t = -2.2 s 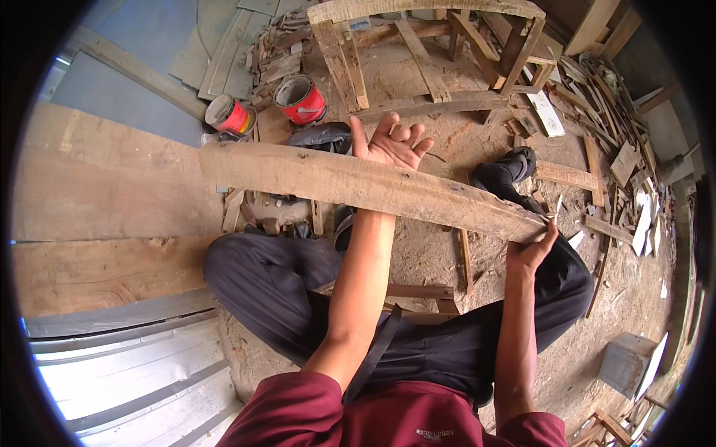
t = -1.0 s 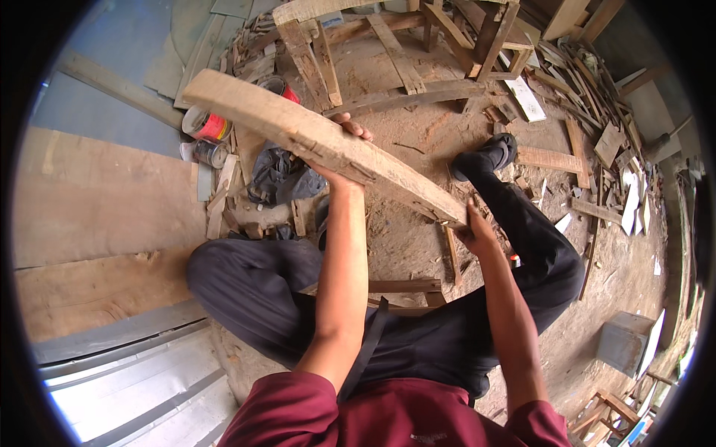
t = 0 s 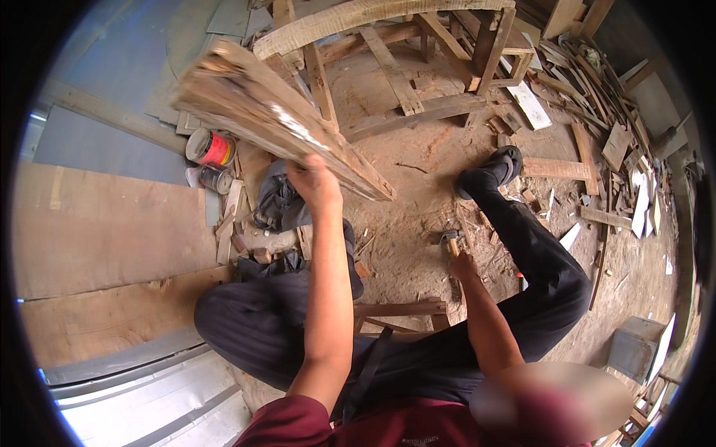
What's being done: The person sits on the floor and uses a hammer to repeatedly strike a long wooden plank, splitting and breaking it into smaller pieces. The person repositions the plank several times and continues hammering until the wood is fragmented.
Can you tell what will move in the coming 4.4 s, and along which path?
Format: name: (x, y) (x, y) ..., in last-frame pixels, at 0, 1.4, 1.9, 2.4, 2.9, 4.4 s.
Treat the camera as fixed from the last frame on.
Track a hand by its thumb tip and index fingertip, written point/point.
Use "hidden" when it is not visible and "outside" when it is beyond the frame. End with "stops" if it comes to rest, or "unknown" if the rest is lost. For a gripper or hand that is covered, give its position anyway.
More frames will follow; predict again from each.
long weathered wooden plank: (293, 129) (350, 171) (359, 172) (361, 173) (372, 174) (479, 169)
claw hammer with wooden handle: (453, 248) (459, 262) stops
left hand: (307, 159)/(304, 139) (284, 154)/(283, 149) (286, 155)/(292, 153) (277, 161)/(288, 152) (297, 157)/(307, 159) (372, 148)/(387, 159)
right hand: (449, 261)/(461, 256) (481, 186)/(469, 182) (491, 187)/(477, 179) (490, 192)/(484, 169) (507, 182)/(487, 177) (534, 115)/(516, 103)

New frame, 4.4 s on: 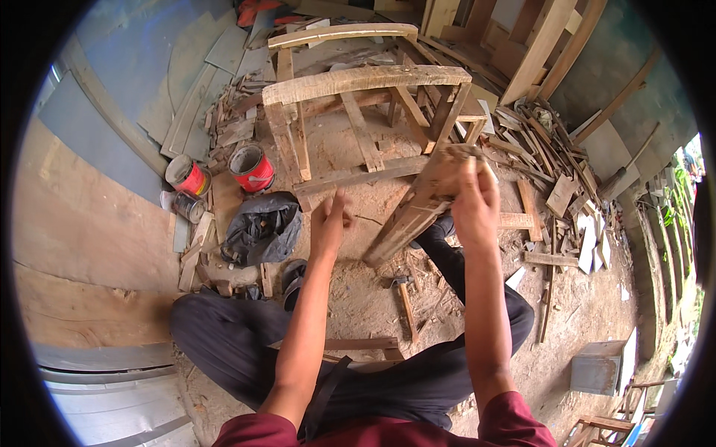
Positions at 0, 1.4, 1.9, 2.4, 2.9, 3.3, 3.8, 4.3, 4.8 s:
long weathered wooden plank: (423, 207) (325, 198) (327, 192) (343, 195) (342, 196) (346, 195) (347, 200) (334, 201) (342, 208)
claw hammer with wooden handle: (406, 302) (405, 296) (382, 212) (367, 197) (354, 188) (362, 189) (354, 186) (372, 203) (384, 222)
left hand: (340, 193)/(350, 204) (274, 139)/(299, 147) (290, 143)/(309, 158) (327, 150)/(326, 164) (326, 151)/(323, 167) (328, 150)/(329, 159) (329, 151)/(344, 166) (290, 167)/(332, 169) (284, 179)/(343, 181)
right hand: (465, 166)/(453, 158) (395, 296)/(410, 294) (379, 218)/(380, 221) (388, 222)/(404, 196) (392, 216)/(398, 184) (400, 222)/(403, 188) (404, 213)/(388, 181) (400, 229)/(372, 210) (404, 253)/(379, 227)

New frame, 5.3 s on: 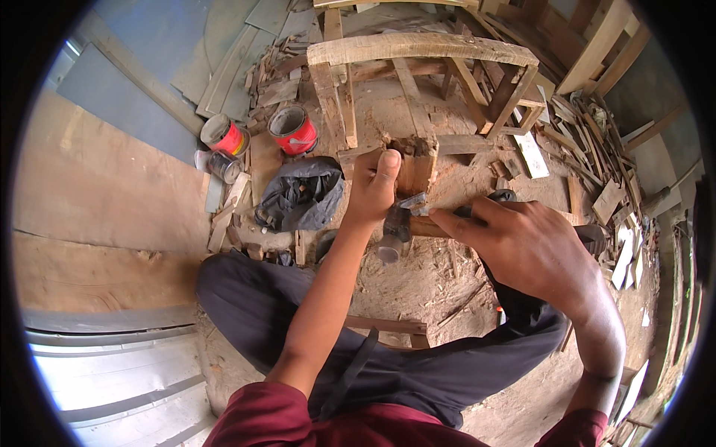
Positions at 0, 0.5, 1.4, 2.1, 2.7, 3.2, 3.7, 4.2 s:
long weathered wooden plank: (412, 184) (448, 203) (430, 181) (412, 189) (424, 187) (413, 182) (400, 175) (408, 177)
claw hammer with wooden handle: (445, 227) (484, 243) (479, 211) (468, 236) (479, 211) (470, 202) (457, 224) (466, 195)
left hand: (390, 153)/(412, 151) (458, 185)/(440, 203) (437, 143)/(429, 161) (408, 144)/(404, 174) (421, 162)/(417, 182) (407, 146)/(404, 172) (375, 132)/(390, 144) (397, 135)/(390, 169)
right hand: (487, 237)/(453, 215) (518, 247)/(485, 243) (516, 209)/(476, 199) (474, 251)/(467, 217) (482, 225)/(477, 205) (481, 198)/(454, 214) (461, 222)/(447, 230) (468, 197)/(452, 211)

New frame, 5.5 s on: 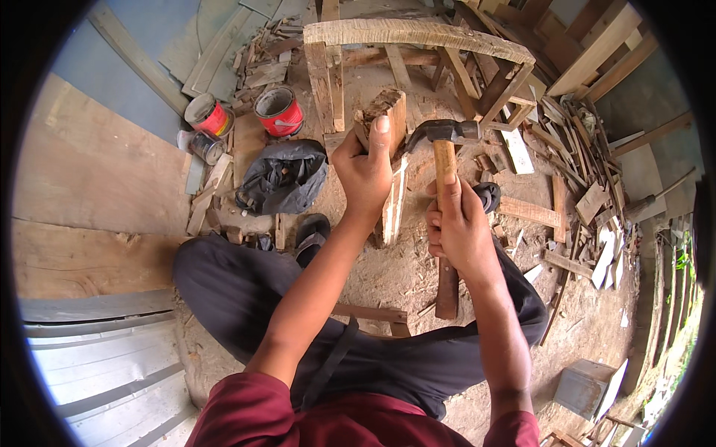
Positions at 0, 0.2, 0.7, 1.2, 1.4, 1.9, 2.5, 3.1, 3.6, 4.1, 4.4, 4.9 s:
long weathered wooden plank: (395, 165) (392, 165) (399, 163) (410, 163) (418, 155) (414, 162) (394, 173) (443, 202) (456, 208) (462, 190) (453, 164) (400, 131)
claw hammer with wooden handle: (446, 188) (442, 182) (462, 186) (461, 194) (475, 194) (488, 188) (462, 236) (488, 266) (498, 270) (504, 255) (499, 231) (431, 202)
left hand: (378, 120)/(382, 147) (374, 115)/(379, 139) (391, 118)/(393, 139) (412, 129)/(405, 151) (419, 133)/(409, 156) (418, 134)/(412, 155) (379, 119)/(410, 123) (451, 164)/(436, 182) (466, 172)/(443, 192) (477, 158)/(450, 169) (471, 134)/(449, 140) (398, 75)/(392, 102)
right hand: (450, 176)/(432, 201) (442, 174)/(438, 193) (462, 197)/(475, 172) (463, 203)/(470, 165) (471, 205)/(480, 163) (477, 204)/(487, 162) (454, 253)/(456, 222) (466, 255)/(488, 289) (482, 265)/(513, 296) (503, 253)/(524, 279) (498, 240)/(497, 242) (431, 224)/(438, 195)

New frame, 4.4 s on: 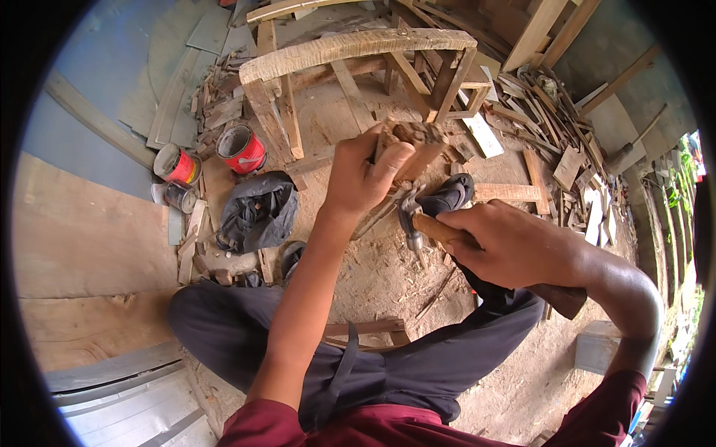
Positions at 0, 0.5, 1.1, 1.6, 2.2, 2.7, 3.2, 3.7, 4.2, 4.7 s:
long weathered wooden plank: (401, 177) (349, 154) (359, 172) (312, 176) (310, 196) (360, 209) (323, 192) (294, 211) (312, 223) (316, 211)
claw hammer with wooden handle: (453, 238) (387, 218) (414, 181) (403, 210) (409, 233) (435, 228) (444, 250) (407, 288) (412, 297) (412, 297)
small bent nail: hidden hidden (367, 189) (365, 196) (248, 167) hidden hidden hidden hidden hidden
left hand: (410, 144)/(393, 153) (328, 100)/(332, 127) (341, 131)/(339, 153) (255, 133)/(282, 146) (247, 173)/(313, 155) (342, 211)/(380, 200) (261, 172)/(303, 161) (221, 160)/(245, 150) (264, 151)/(288, 157) (271, 147)/(287, 152)
right hand: (459, 243)/(461, 244) (398, 236)/(399, 206) (385, 179)/(390, 189) (370, 198)/(376, 200) (394, 208)/(399, 210) (412, 200)/(422, 210) (425, 228)/(429, 238) (398, 285)/(393, 279) (382, 218)/(387, 209) (382, 212)/(384, 210)

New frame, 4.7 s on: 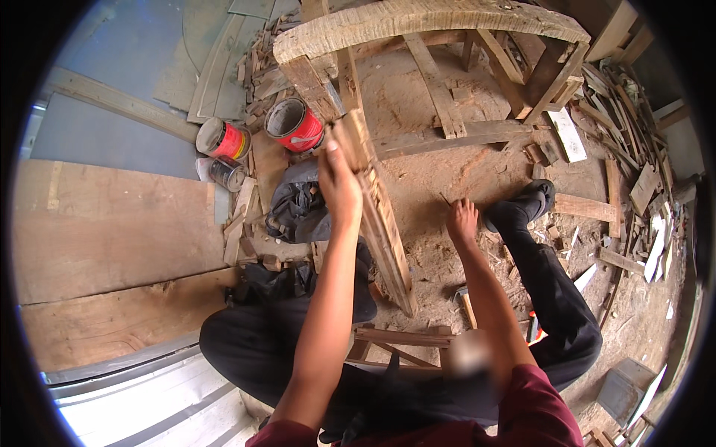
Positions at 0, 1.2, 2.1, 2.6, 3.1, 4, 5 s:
long weathered wooden plank: (377, 209) (405, 191) stops
claw hammer with wooden handle: (468, 308) (468, 308) (479, 275) (607, 319) (485, 238) (458, 184) (469, 264)
small bent nail: hidden (444, 218) (398, 192) (371, 169) (368, 179) (405, 132) hidden
left hand: (322, 144)/(344, 145) (449, 224)/(450, 218) (377, 188)/(383, 180) (347, 160)/(360, 147) (356, 165)/(367, 158) (405, 133)/(409, 134) (453, 216)/(459, 210)
right hand: (451, 208)/(453, 205) (450, 234)/(451, 225) (459, 257)/(464, 260) (571, 191)/(567, 173) (478, 205)/(481, 209) (449, 191)/(446, 196) (464, 268)/(467, 269)

